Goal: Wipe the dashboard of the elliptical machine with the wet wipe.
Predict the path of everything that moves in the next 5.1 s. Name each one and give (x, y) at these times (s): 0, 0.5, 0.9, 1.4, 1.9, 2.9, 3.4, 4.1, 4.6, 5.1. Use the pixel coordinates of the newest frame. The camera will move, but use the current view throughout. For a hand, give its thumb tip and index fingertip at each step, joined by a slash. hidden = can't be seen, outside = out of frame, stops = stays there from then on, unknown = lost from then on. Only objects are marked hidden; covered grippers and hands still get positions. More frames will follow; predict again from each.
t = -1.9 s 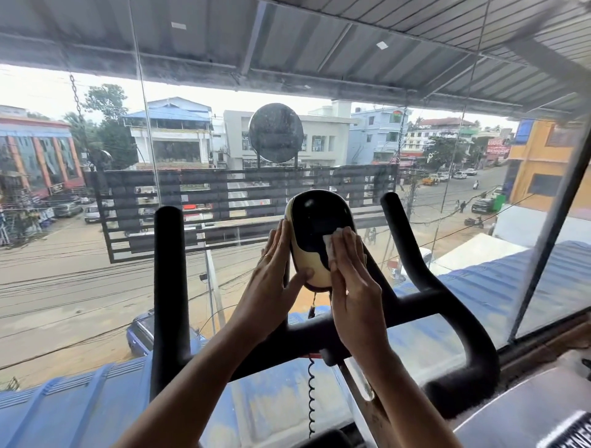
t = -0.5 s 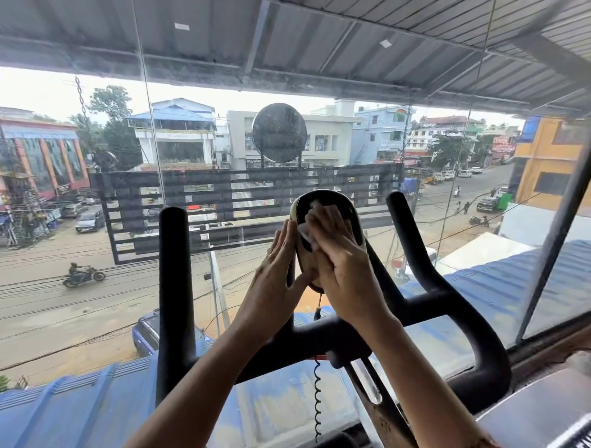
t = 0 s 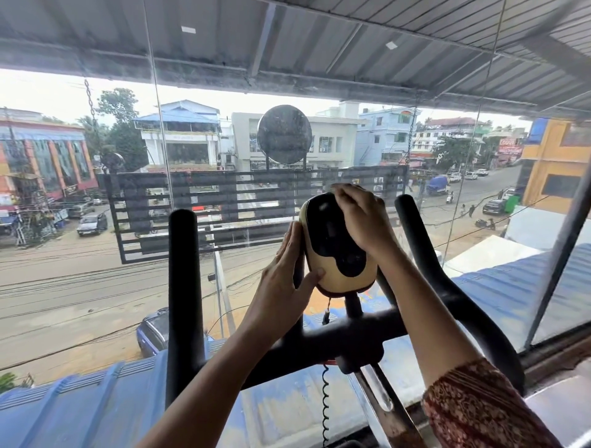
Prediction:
white wet wipe: (334, 251) (351, 267) (362, 214) (382, 231) (387, 273) (412, 320) (410, 314) (407, 306) (340, 325) (279, 269)
left hand: (318, 267)/(294, 216) (328, 270)/(308, 215) (333, 273)/(315, 225) (339, 273)/(321, 225) (369, 306)/(365, 257) (379, 324)/(372, 278) (378, 325)/(372, 281) (341, 346)/(351, 309) (286, 368)/(295, 319) (273, 365)/(267, 328)
right hand: (337, 190)/(329, 185) (359, 285)/(340, 268) (359, 228)/(362, 215) (385, 239)/(373, 226) (416, 323)/(388, 299) (438, 297)/(433, 288) (415, 310)/(408, 303) (391, 323)/(392, 297) (346, 346)/(335, 310) (298, 298)/(279, 279)

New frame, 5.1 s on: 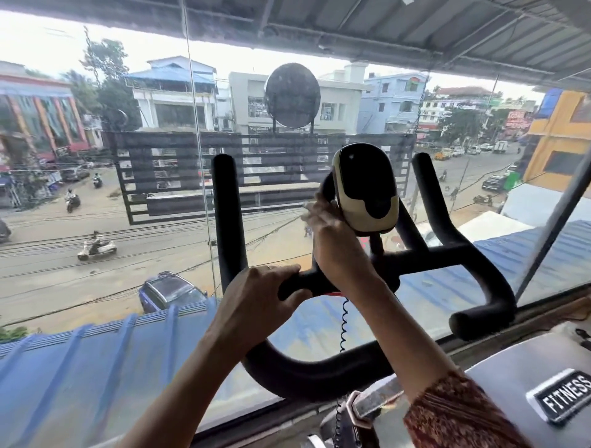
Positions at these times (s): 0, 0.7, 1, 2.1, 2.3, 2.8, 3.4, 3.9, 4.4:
white wet wipe: (311, 212) hidden hidden (389, 258) (403, 288) (383, 300) (376, 291) (407, 254) (418, 236)
left hand: (312, 286)/(305, 259) (309, 293)/(301, 266) (277, 299)/(278, 271) (360, 299)/(357, 244) (357, 303)/(355, 246) (355, 304)/(353, 249) (357, 305)/(355, 249) (371, 295)/(369, 251) (389, 289)/(399, 238)
right hand: (329, 237)/(311, 222) (336, 281)/(314, 254) (302, 293)/(286, 261) (382, 285)/(387, 261) (406, 285)/(411, 276) (390, 303)/(387, 289) (383, 282)/(386, 266) (412, 269)/(409, 248) (421, 244)/(419, 230)

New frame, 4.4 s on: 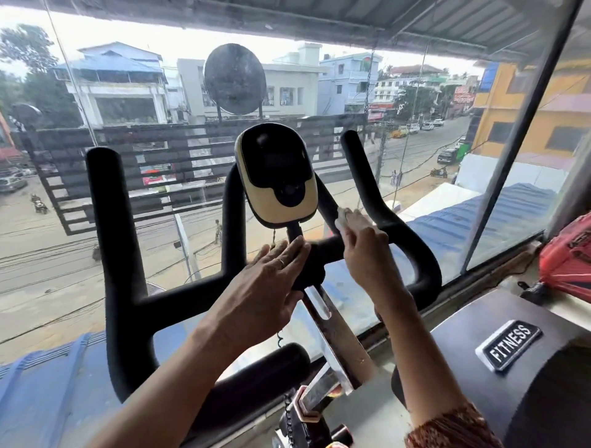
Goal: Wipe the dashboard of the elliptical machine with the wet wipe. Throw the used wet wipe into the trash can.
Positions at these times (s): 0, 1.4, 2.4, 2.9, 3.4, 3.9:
white wet wipe: (342, 220) (305, 252) hidden hidden hidden hidden
left hand: (308, 283)/(312, 225) (263, 301)/(263, 250) unknown
right hand: (345, 228)/(343, 213) (302, 275)/(295, 256) unknown

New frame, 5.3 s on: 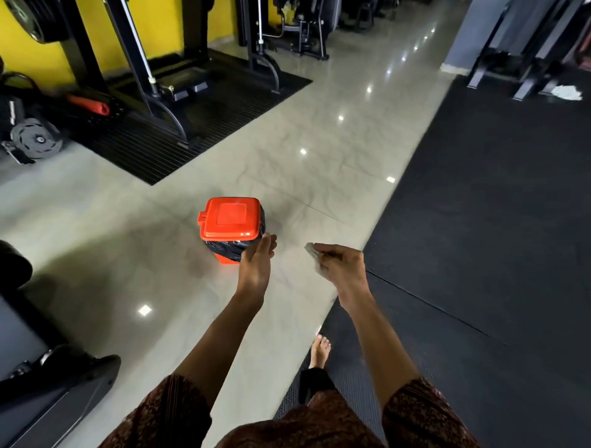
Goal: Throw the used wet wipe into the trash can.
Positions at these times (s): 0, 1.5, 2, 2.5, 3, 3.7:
white wet wipe: (314, 254) (214, 124) (213, 133) (229, 137) (228, 146) (228, 157)
left hand: (265, 236)/(277, 237) (190, 119)/(194, 125) (195, 128)/(198, 130) (208, 134)/(211, 134) (205, 141)/(209, 139) (201, 150)/(204, 147)
right hand: (320, 263)/(312, 249) (215, 122)/(210, 122) (212, 135)/(208, 131) (229, 139)/(224, 136) (228, 148)/(223, 145) (228, 155)/(224, 158)

